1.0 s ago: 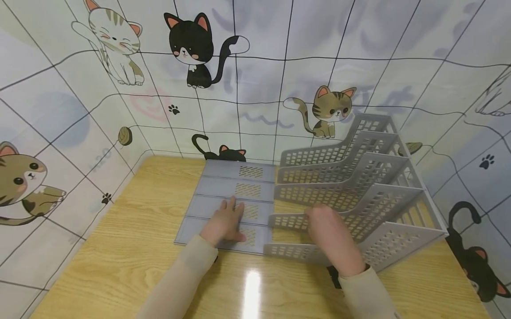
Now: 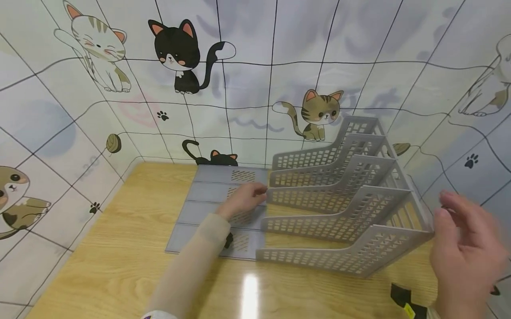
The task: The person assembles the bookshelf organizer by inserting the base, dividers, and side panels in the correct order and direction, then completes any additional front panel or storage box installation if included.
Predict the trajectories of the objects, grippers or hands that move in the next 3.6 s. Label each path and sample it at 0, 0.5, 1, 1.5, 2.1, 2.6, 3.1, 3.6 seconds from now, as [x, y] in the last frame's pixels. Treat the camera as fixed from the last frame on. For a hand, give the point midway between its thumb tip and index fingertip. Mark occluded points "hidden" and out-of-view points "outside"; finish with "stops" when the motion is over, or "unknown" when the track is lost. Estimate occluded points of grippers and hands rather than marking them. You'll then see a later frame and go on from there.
left hand: [270, 193] [272, 198] [270, 200] [270, 200] [267, 183] [272, 181] [271, 180] [268, 163]

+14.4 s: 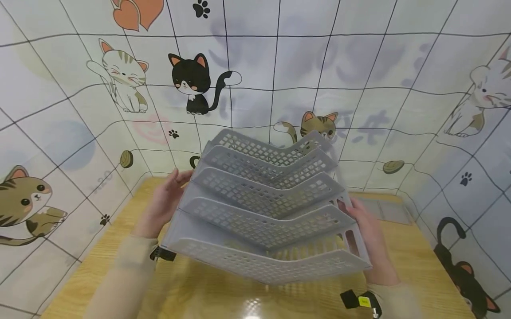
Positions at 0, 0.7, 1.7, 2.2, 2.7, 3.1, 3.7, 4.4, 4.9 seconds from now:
gray mesh divider rack: [269, 206] [251, 207] [253, 213] stops
large gray back panel: [201, 211] [206, 183] [210, 186] [214, 189] stops
narrow gray front panel: [372, 208] [372, 208] [372, 208] [372, 208] [372, 208] [354, 202] [349, 237] [352, 234] [349, 231]
left hand: [193, 172] [196, 160] [210, 168] [209, 177] [206, 181] [206, 183] [206, 183] [230, 200] [315, 280]

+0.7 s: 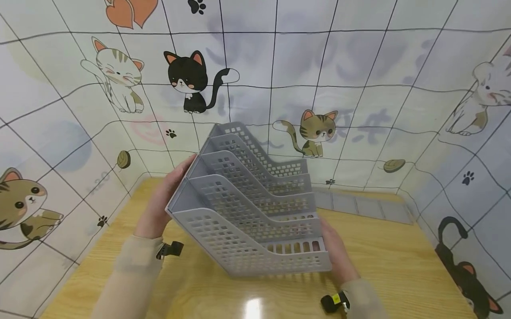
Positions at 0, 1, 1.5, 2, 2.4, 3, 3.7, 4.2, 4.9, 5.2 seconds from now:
large gray back panel: [203, 184] [208, 187] stops
narrow gray front panel: [359, 206] [359, 206] [359, 206] [359, 206] [354, 207] [349, 246] [352, 241] [349, 239] [349, 226] [351, 224]
left hand: [193, 161] [208, 169] [206, 178] [203, 183] [203, 185] [203, 185] [227, 204] [315, 282] [306, 289] [303, 287]

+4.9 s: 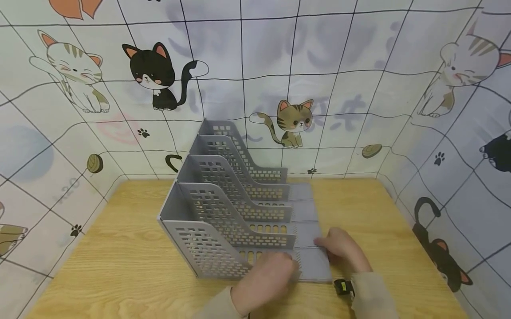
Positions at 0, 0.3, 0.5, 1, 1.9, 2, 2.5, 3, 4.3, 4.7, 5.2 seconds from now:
narrow gray front panel: [306, 227] [309, 226] [311, 225] [312, 221] [308, 222] [308, 222] [308, 222] [312, 221] [310, 209] [307, 204] [306, 203]
left hand: [289, 281] [286, 280] [284, 274] [283, 270] [284, 269] [284, 269] [284, 269] [284, 269] [176, 188] [178, 185] [180, 187]
right hand: [323, 245] [323, 247] [328, 246] [329, 239] [325, 240] [326, 240] [325, 242] [329, 239] [322, 220] [321, 217] [319, 210]

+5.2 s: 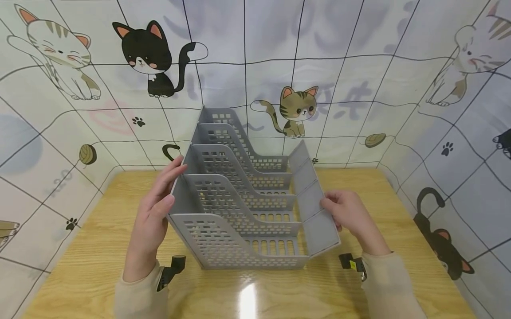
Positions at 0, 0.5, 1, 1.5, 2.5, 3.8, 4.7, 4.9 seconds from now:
narrow gray front panel: [311, 195] [312, 194] [310, 193] [306, 193] [307, 191] [301, 193] stops
right hand: [325, 202] [325, 200] [322, 200] [307, 185] [310, 177] [304, 183] stops

